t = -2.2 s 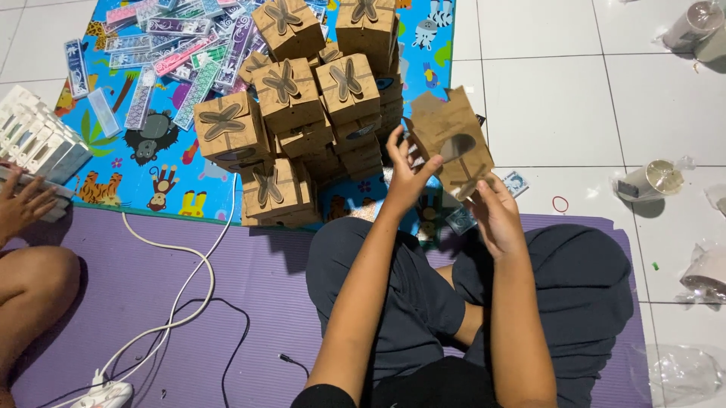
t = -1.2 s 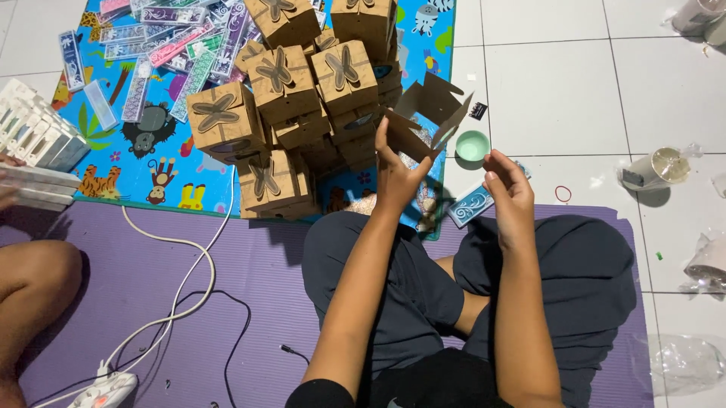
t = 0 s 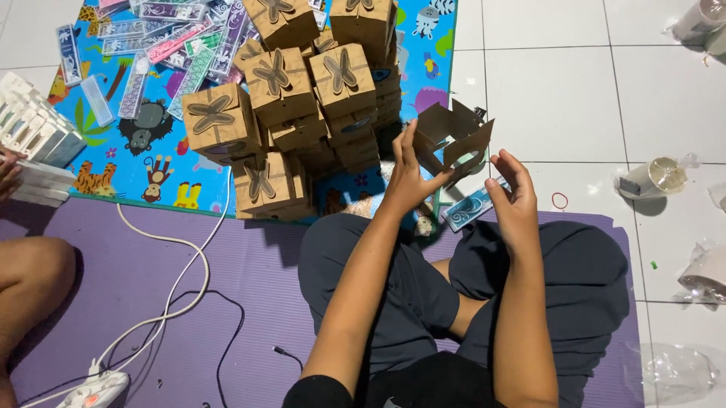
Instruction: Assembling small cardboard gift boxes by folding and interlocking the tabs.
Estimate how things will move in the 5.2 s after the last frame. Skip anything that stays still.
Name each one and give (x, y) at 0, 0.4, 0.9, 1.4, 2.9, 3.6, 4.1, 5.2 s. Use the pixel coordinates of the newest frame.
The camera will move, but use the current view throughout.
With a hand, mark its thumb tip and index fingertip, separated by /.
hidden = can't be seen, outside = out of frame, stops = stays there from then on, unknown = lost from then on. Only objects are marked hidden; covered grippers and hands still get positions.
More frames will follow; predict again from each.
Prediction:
brown cardboard gift box: (451, 141) (457, 141) (457, 136) (460, 133) (466, 155) (460, 161) (460, 166) (464, 172)
left hand: (453, 172)/(414, 120) (449, 174)/(416, 127) (449, 173)/(421, 136) (451, 173)/(420, 139) (455, 177)/(420, 137) (446, 176)/(419, 142) (446, 180)/(420, 143) (446, 183)/(429, 142)
right hand: (488, 181)/(503, 152) (497, 161)/(516, 127) (500, 146)/(489, 123) (500, 138)/(493, 108) (475, 174)/(505, 145) (473, 177)/(506, 169) (473, 178)/(488, 168) (464, 181)/(482, 170)

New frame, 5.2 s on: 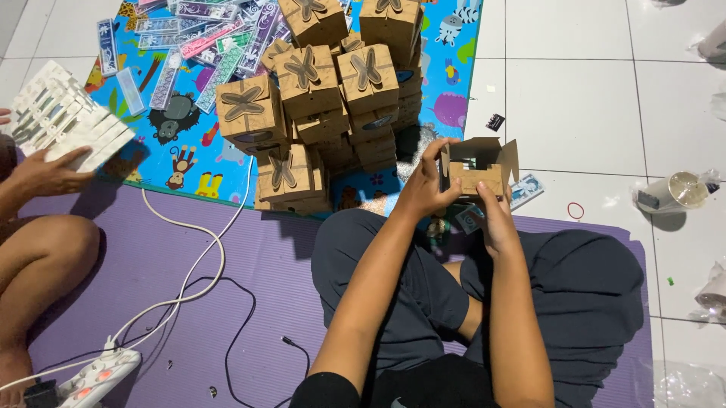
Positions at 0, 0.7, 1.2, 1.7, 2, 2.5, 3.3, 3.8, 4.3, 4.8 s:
brown cardboard gift box: (479, 170) (485, 164) (495, 164) stops
left hand: (460, 180)/(446, 140) (472, 187)/(451, 134) (481, 199)/(466, 142) (482, 197)/(471, 142) (482, 197)/(476, 143) (485, 196)/(483, 145) stops
right hand: (478, 178)/(496, 170) (487, 177)/(504, 168) (497, 174)/(516, 167) stops

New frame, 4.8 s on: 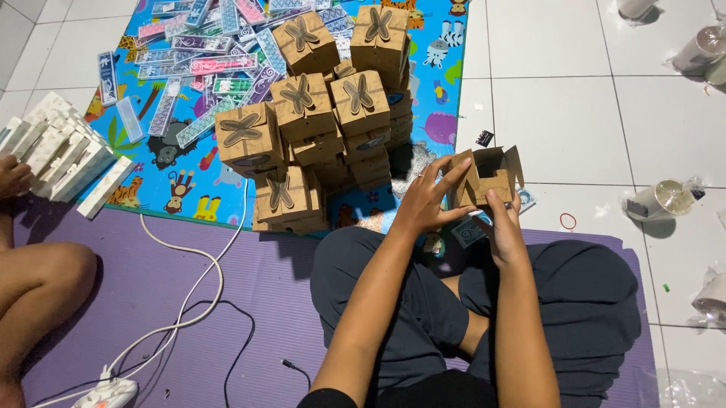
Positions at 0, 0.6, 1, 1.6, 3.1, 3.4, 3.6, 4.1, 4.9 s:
brown cardboard gift box: (485, 178) (486, 179) (486, 180) (485, 177) (478, 168) (469, 157) (459, 152) (462, 152) (457, 144)
left hand: (475, 209)/(470, 161) (475, 209)/(470, 160) (475, 209)/(470, 161) (475, 208)/(470, 160) (470, 204)/(445, 155) (464, 191)/(427, 156) (458, 186)/(420, 150) (459, 186)/(419, 149) (459, 186)/(432, 151)

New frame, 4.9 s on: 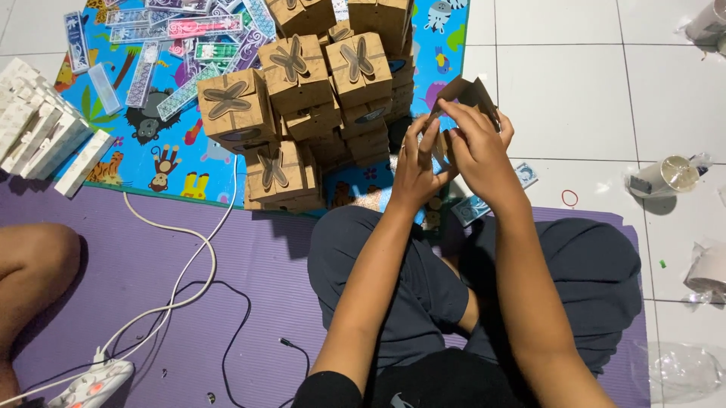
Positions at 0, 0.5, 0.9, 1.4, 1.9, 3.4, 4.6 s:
brown cardboard gift box: (465, 113) (468, 119) (476, 138) (469, 128) (468, 136) (467, 145) (473, 147)
left hand: (464, 159)/(438, 121) (463, 157)/(437, 117) (470, 169)/(447, 125) (473, 166)/(448, 128) (472, 166)/(427, 114) (465, 159)/(456, 129) (465, 163)/(453, 128)
right hand: (452, 132)/(439, 102) (449, 144)/(438, 123) (464, 142)/(465, 131) (483, 140)/(484, 140) (483, 158)/(486, 156) (478, 164)/(488, 158) (478, 165)/(487, 170)

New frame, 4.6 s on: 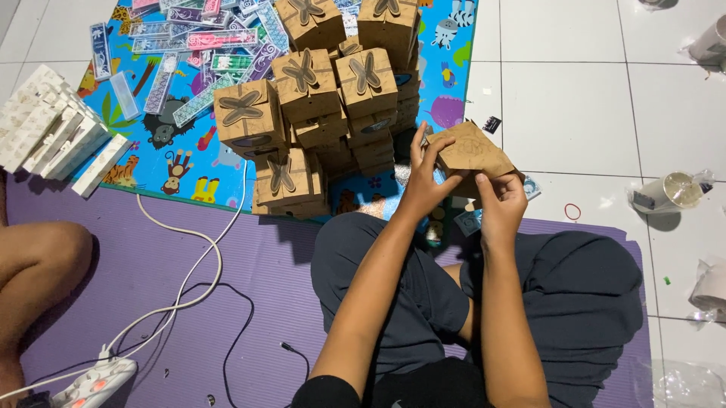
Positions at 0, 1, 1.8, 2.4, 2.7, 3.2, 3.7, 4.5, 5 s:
brown cardboard gift box: (472, 158) (470, 158) (469, 157) (469, 149) (463, 130) (457, 125) stops
left hand: (464, 173)/(453, 140) (461, 172)/(453, 140) (467, 171)/(452, 139) (463, 166)/(445, 136) (451, 153)/(430, 123) (442, 147)/(423, 119) stops
right hand: (477, 176)/(485, 181) (482, 172)/(484, 170) (469, 175)/(471, 176) (472, 166)/(476, 166) (465, 142)/(479, 141) (462, 133)/(468, 130) (472, 124)/(477, 126) (477, 128)/(474, 130) (476, 129)/(470, 142)

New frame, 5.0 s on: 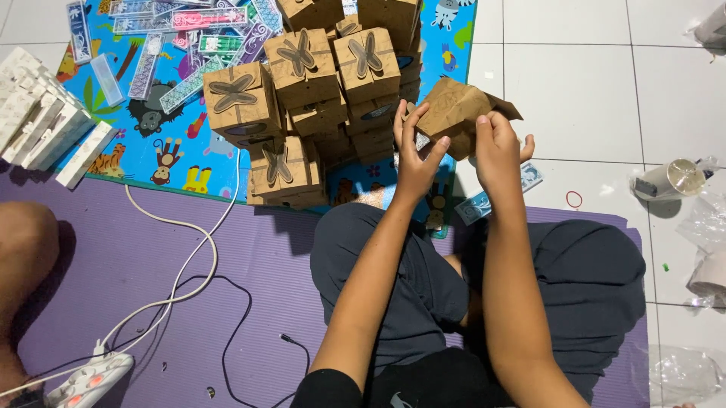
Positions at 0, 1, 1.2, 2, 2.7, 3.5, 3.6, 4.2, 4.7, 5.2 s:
brown cardboard gift box: (462, 112) (458, 115) (456, 116) (459, 119) (484, 131) (504, 155) stops
left hand: (446, 137)/(426, 106) (449, 137)/(424, 104) (451, 139)/(424, 104) (449, 137)/(423, 106) (469, 148)/(447, 113) (496, 180)/(474, 123) (496, 182)/(478, 125) (494, 176)/(477, 125) stops
right hand: (481, 116)/(474, 129) (473, 122)/(467, 131) (469, 126)/(464, 135) (492, 134)/(493, 114) (523, 175)/(533, 148) (506, 191)/(514, 181) (503, 191)/(513, 184) (499, 182)/(510, 180) (502, 176)/(512, 177) (505, 175)/(514, 175)

